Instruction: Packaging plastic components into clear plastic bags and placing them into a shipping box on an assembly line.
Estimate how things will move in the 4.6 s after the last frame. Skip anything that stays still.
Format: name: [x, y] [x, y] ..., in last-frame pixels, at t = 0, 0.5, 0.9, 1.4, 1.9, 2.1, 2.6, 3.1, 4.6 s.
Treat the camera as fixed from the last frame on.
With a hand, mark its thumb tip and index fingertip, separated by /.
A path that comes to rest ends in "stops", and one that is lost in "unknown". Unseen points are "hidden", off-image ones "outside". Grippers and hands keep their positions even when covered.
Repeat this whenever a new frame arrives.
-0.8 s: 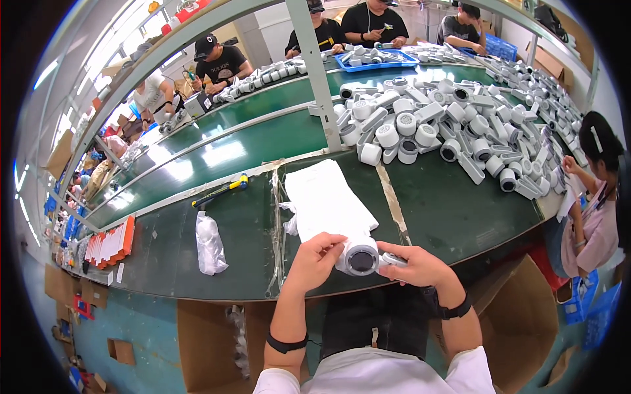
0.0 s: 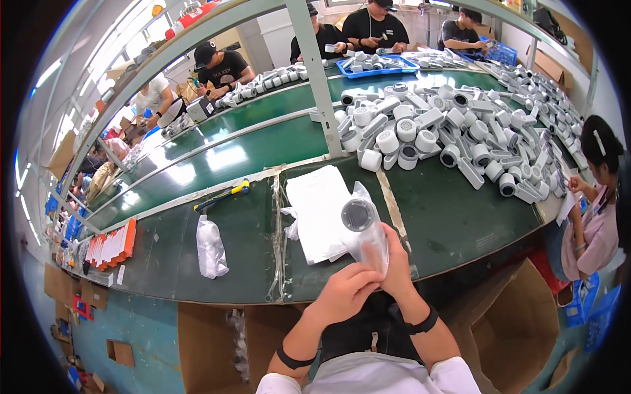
white handheld fan: [364, 232] [329, 237] [299, 241] [287, 230] [291, 231] [295, 235] [293, 241] [288, 244] [252, 248]
clear plastic bag: [365, 232] [331, 244] [300, 242] [284, 234] [289, 235] [294, 238] [290, 241] [285, 244] [254, 250]
left hand: [374, 281]/[378, 273] [333, 254]/[336, 240] [297, 246]/[311, 236] [302, 249]/[300, 231] [303, 248]/[306, 235] [304, 250]/[314, 240] [294, 249]/[308, 239] [285, 249]/[301, 239] [262, 257]/[267, 250]
right hand: [364, 253]/[379, 221] [341, 257]/[344, 233] [348, 253]/[350, 246] [332, 271]/[336, 263] [326, 265]/[327, 262] [325, 273]/[328, 268] [313, 265]/[315, 249] [307, 260]/[309, 247] [324, 265]/[322, 263]

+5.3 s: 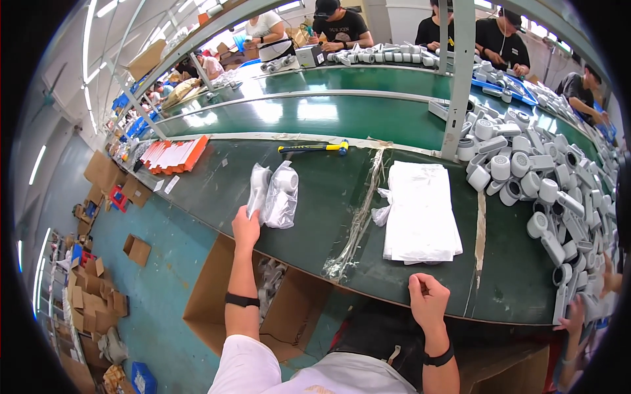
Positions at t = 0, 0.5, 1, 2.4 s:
white handheld fan: hidden [537, 258] [537, 258] [467, 279]
left hand: [257, 210]/[248, 207] [263, 209]/[246, 201] [286, 236]/[275, 212] [413, 238]/[413, 235]
right hand: [413, 276]/[414, 276] [413, 278]/[412, 279] [526, 294]/[526, 296] [439, 295]/[450, 280]

